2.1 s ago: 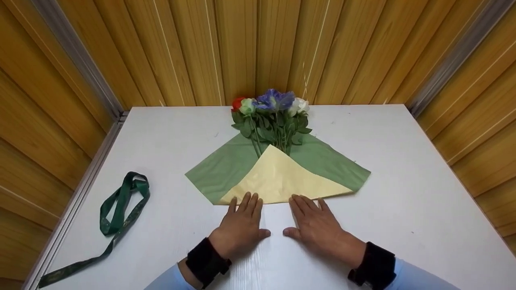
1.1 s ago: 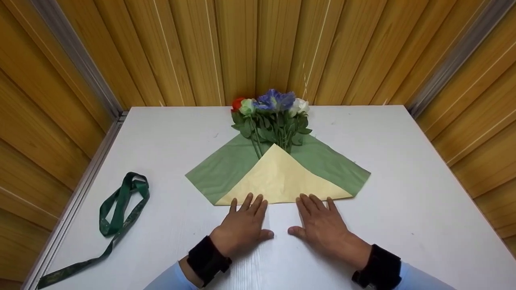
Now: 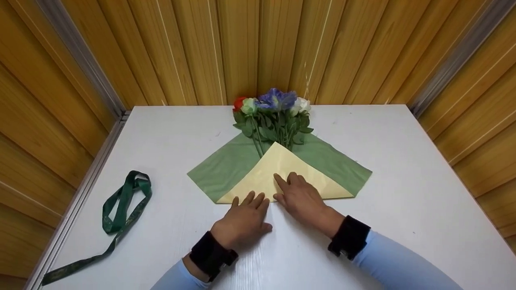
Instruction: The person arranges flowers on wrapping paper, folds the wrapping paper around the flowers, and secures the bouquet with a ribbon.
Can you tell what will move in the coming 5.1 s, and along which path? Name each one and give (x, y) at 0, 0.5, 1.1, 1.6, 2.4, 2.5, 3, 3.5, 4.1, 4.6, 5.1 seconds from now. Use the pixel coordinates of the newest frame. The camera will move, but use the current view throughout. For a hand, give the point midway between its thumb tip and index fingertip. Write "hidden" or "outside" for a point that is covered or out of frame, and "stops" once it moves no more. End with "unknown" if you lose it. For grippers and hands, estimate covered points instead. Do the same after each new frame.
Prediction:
green and yellow wrapping paper: (278, 172) (279, 171) (279, 171) (279, 171) (280, 169) (279, 169) (279, 169) (282, 168) (291, 165) (296, 161) (295, 161)
left hand: (274, 216) (243, 219) (214, 177) (205, 175) (217, 161) (224, 168) (236, 183) (251, 180) (266, 165) (292, 166) (293, 181)
right hand: (281, 188) (282, 191) (281, 190) (282, 189) (283, 190) (283, 190) (280, 196) (274, 204) (274, 204) (290, 203) (307, 168)

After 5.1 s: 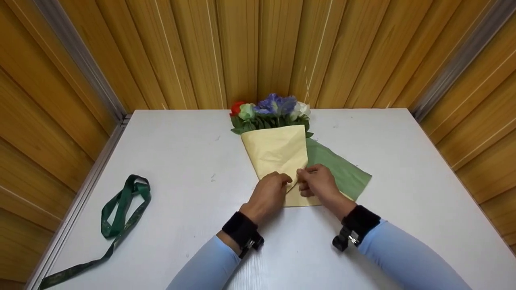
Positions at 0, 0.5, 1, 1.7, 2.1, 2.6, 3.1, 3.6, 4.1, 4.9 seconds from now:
left hand: (291, 186) (271, 208) (268, 213) (269, 210) (270, 212) (269, 212) (270, 201) (268, 201) (272, 194) (268, 186)
right hand: (305, 173) (305, 173) (305, 173) (305, 172) (306, 171) (284, 199) (275, 214) stops

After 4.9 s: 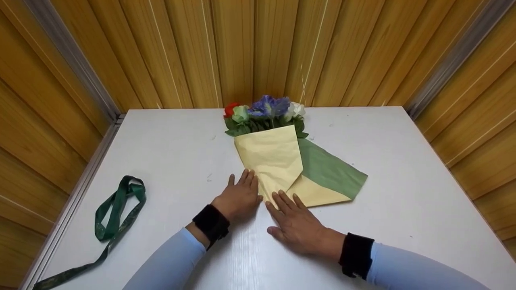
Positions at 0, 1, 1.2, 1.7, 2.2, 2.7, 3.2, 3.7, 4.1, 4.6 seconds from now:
left hand: (263, 189) (257, 184) (257, 181) (254, 168) (251, 163) (248, 161) (244, 154) (242, 158) (264, 205) (257, 195)

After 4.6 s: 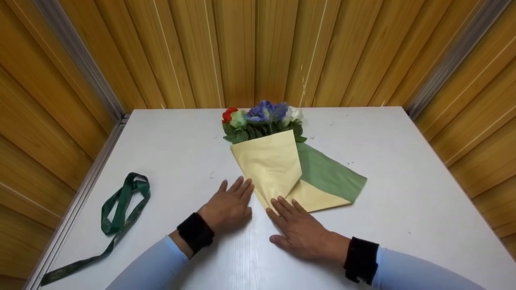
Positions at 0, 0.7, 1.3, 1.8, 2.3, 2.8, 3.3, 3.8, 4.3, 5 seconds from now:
left hand: (256, 200) (252, 187) (248, 178) (249, 168) (248, 164) (248, 166) (282, 224) stops

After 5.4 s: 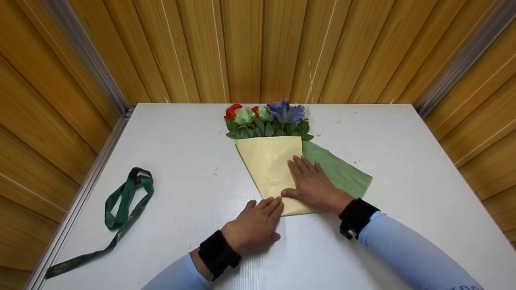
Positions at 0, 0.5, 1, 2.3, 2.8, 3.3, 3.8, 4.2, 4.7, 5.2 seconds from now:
green and yellow wrapping paper: (290, 173) (291, 172) (291, 171) (289, 172) (293, 170) (294, 169) (287, 169) (278, 169) stops
left hand: (286, 222) (288, 222) (291, 226) (292, 195) (290, 197) (294, 187) (294, 182) (294, 180) (275, 160) (264, 173)
right hand: (291, 179) (310, 188) (307, 228) (360, 182) (367, 162) (330, 185) (314, 183) (300, 178) (294, 186) (299, 197)

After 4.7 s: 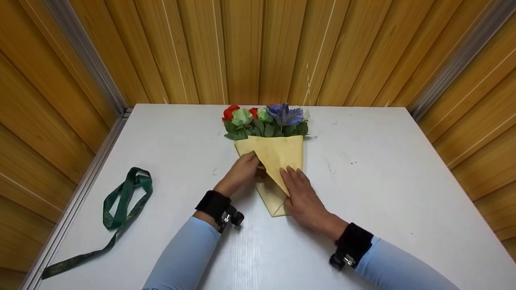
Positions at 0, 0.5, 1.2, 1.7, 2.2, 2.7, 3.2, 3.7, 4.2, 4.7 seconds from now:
left hand: (273, 161) (261, 174) (264, 184) (268, 176) (265, 168) (257, 166) (256, 168) (255, 172) (253, 171) (249, 172)
right hand: (291, 187) (296, 197) (308, 200) (306, 200) (308, 199) stops

